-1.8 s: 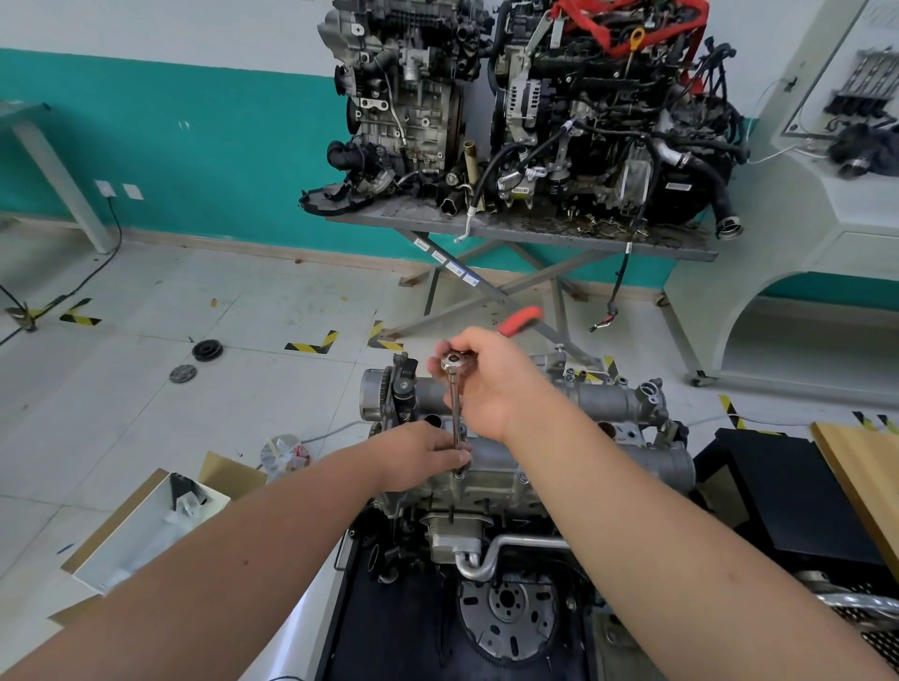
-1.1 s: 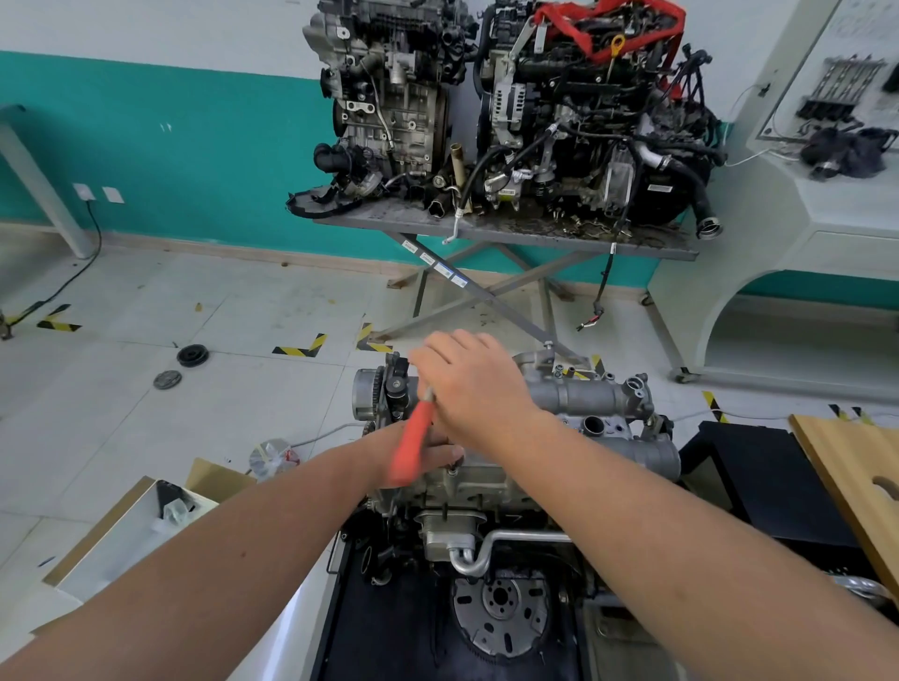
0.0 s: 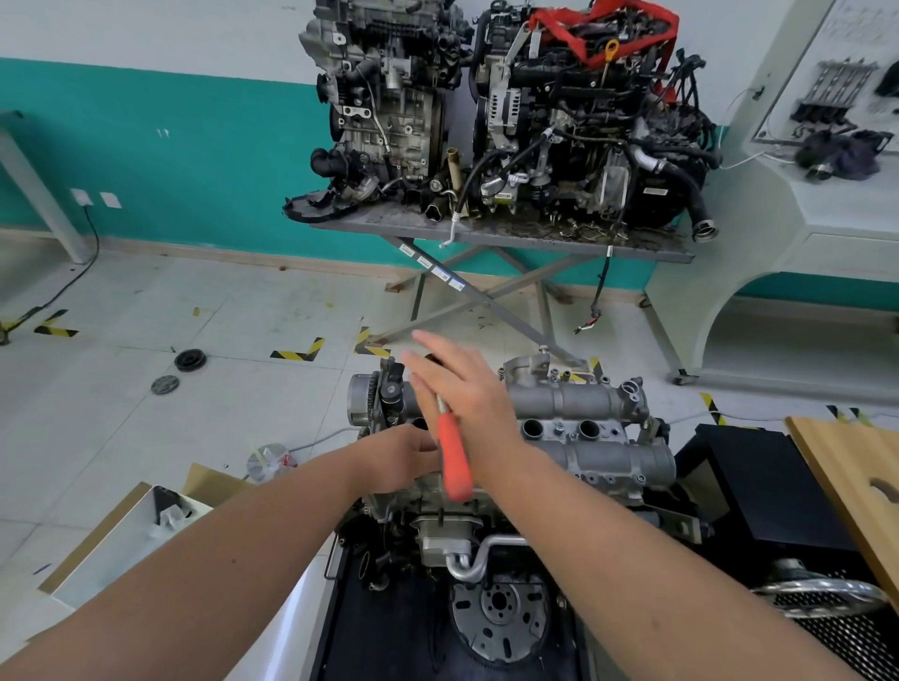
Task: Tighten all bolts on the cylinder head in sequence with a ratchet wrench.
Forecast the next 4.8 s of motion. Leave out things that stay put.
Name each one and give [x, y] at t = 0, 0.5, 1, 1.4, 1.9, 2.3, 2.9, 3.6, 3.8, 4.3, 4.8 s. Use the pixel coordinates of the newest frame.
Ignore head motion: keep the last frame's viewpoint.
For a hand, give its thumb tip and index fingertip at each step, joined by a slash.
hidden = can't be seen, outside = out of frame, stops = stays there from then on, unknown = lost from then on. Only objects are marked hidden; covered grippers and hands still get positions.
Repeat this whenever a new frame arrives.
red-handled ratchet wrench with extension bar: [447, 421] [380, 380] [491, 365] [397, 405] [401, 346] [485, 365] [381, 362] [455, 404] [402, 402] [403, 340] [404, 411]
left hand: [441, 465]/[436, 488] [454, 449]/[450, 460] [455, 450]/[451, 466] [449, 444]/[455, 451] [455, 450]/[462, 460] [448, 450]/[446, 469] [458, 452]/[454, 466] [445, 453]/[439, 472] [445, 447]/[443, 456] [454, 449]/[454, 462] [431, 439]/[439, 449]
right hand: [414, 370]/[404, 347] [391, 372]/[416, 377] [436, 342]/[455, 347] [407, 378]/[399, 362] [404, 350]/[405, 369] [440, 334]/[431, 322] [388, 354]/[406, 364] [410, 357]/[397, 338] [401, 371]/[404, 364] [405, 355]/[400, 365] [407, 378]/[390, 359]

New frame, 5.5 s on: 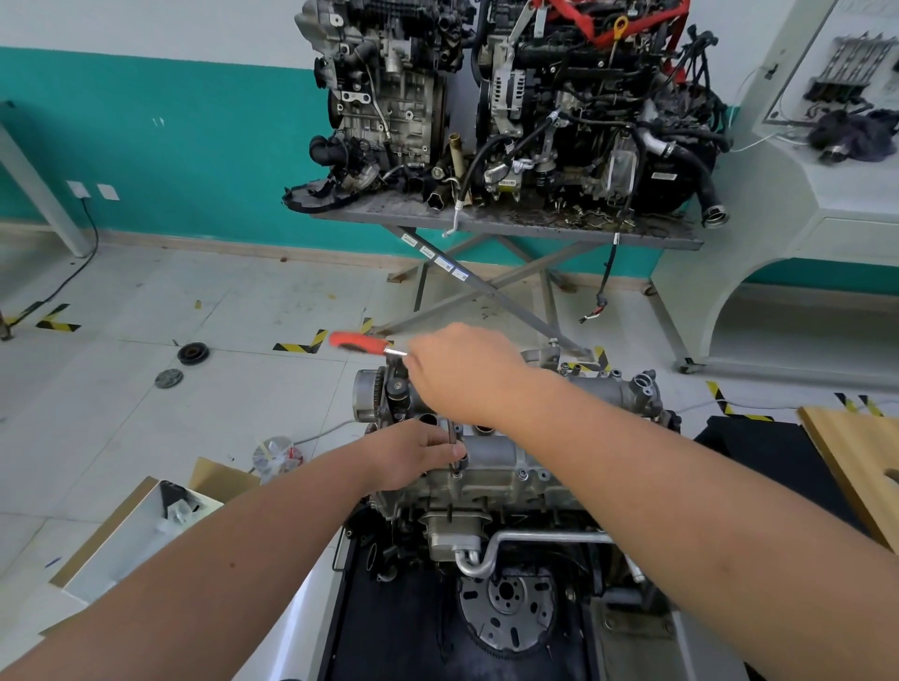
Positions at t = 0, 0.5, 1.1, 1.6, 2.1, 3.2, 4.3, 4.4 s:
red-handled ratchet wrench with extension bar: [395, 351] [494, 379] [397, 395] [409, 344] [485, 342] [528, 306] [612, 234] [609, 236]
left hand: [465, 443]/[460, 465] [465, 452]/[455, 472] [463, 448]/[445, 454] [467, 452]/[463, 456] [465, 453]/[460, 466] [490, 424]/[466, 444] [581, 335]/[563, 352] [580, 336]/[563, 353]
right hand: [409, 353]/[420, 363] [437, 341]/[422, 318] [388, 395]/[405, 350] [404, 360]/[410, 378] [453, 351]/[454, 349] [496, 324]/[499, 311] [600, 244]/[602, 234] [599, 244]/[600, 235]

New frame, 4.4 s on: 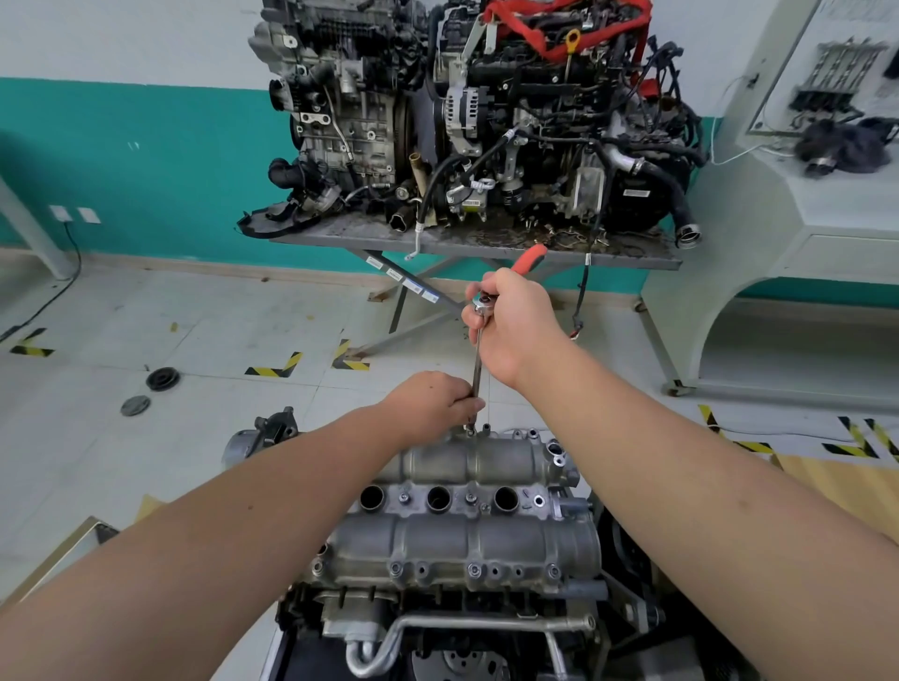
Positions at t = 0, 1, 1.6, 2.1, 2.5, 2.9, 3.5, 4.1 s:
red-handled ratchet wrench with extension bar: [503, 282] [522, 302] [435, 300] [526, 325] [422, 311] [486, 302] [422, 334] [450, 293]
right hand: [483, 295]/[482, 285] [471, 290]/[487, 290] [444, 296]/[464, 306] [491, 288]/[480, 277] [427, 318]/[449, 307] [454, 305]/[454, 299] [445, 330]/[436, 301] [448, 302]/[441, 320]

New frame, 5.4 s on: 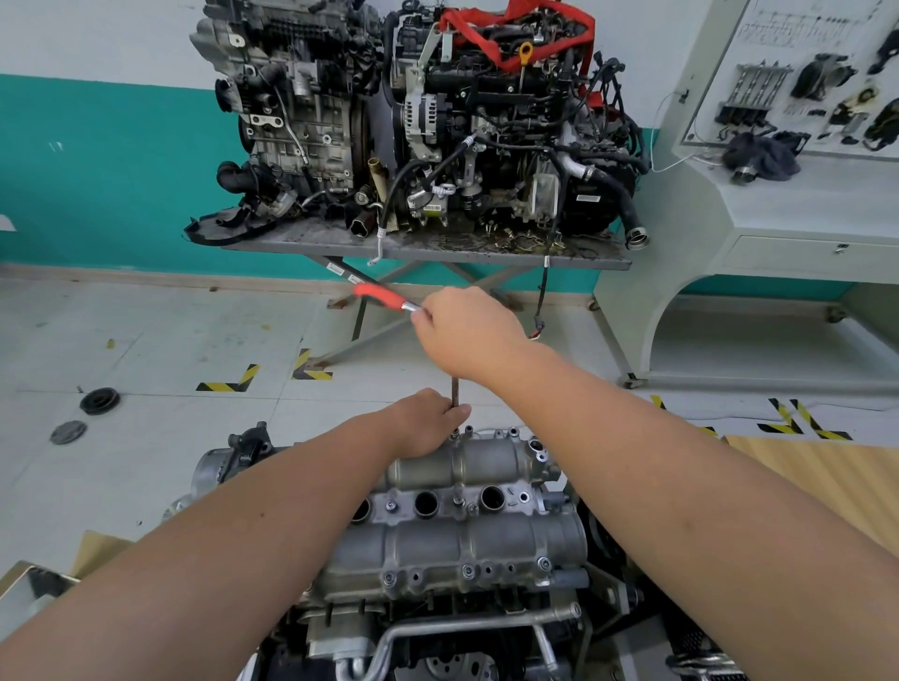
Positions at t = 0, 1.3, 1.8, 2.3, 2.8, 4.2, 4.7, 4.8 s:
red-handled ratchet wrench with extension bar: [412, 307] [424, 305] [496, 337] [397, 328] [475, 308] [487, 309] [501, 311] [501, 311]
left hand: [467, 403]/[442, 434] [461, 409]/[439, 434] [460, 411]/[443, 431] [465, 399]/[453, 406] [464, 409]/[444, 432] stops
right hand: [417, 306]/[431, 328] [428, 314]/[427, 330] [459, 300]/[447, 288] [409, 339]/[413, 297] [447, 316]/[446, 308] [457, 314]/[460, 314] [464, 300]/[431, 313] [464, 300]/[430, 313]

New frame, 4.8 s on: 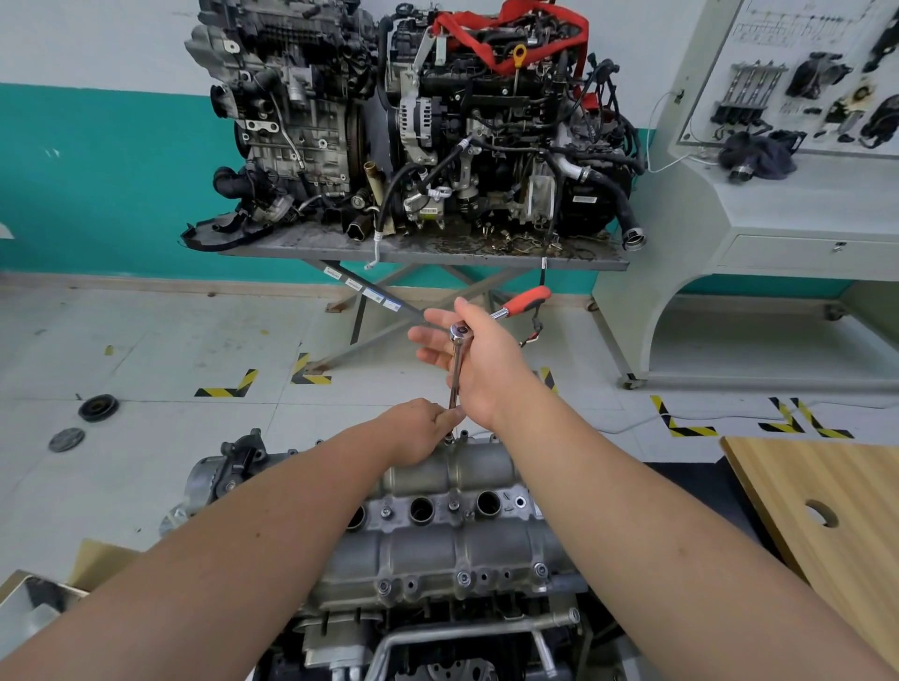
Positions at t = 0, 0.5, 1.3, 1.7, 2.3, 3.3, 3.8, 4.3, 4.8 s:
red-handled ratchet wrench with extension bar: [494, 315] [454, 379] [430, 309] [507, 333] [405, 341] [436, 371] [413, 316] [505, 335] [423, 364]
left hand: [461, 407]/[434, 440] [444, 412]/[449, 430] [462, 412]/[432, 442] [457, 410]/[438, 439] [458, 410]/[444, 428] [454, 411]/[456, 433] [465, 407]/[435, 442] [462, 406]/[440, 437] [457, 407]/[454, 425]
right hand: [456, 304]/[422, 317] [444, 344]/[430, 314] [429, 325]/[424, 336] [463, 301]/[452, 307] [442, 339]/[435, 320] [445, 341]/[423, 314] [414, 334]/[411, 346] [469, 306]/[463, 289] [440, 346]/[419, 321]

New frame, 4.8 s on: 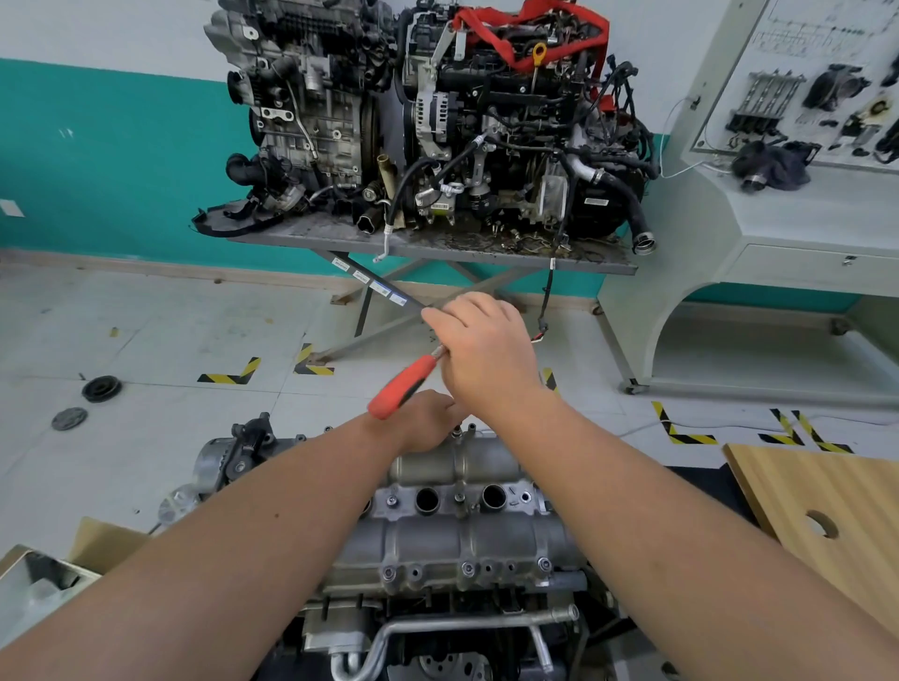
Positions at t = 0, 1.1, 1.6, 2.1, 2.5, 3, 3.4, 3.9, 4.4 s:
red-handled ratchet wrench with extension bar: [435, 355] [467, 306] [509, 341] [411, 324] [511, 317] [453, 369] [419, 317] [522, 342] [419, 348]
left hand: [467, 400]/[462, 418] [470, 406]/[445, 434] [467, 404]/[448, 429] [477, 389]/[458, 417] [480, 392]/[453, 426] [465, 404]/[463, 407] [480, 388]/[459, 426] [472, 394]/[450, 434] [449, 400]/[451, 426]
right hand: [455, 337]/[435, 311] [447, 317]/[445, 314] [479, 303]/[489, 270] [420, 321]/[438, 315] [467, 318]/[471, 313] [449, 331]/[443, 324] [429, 315]/[450, 324] [483, 308]/[475, 298] [451, 343]/[446, 323]

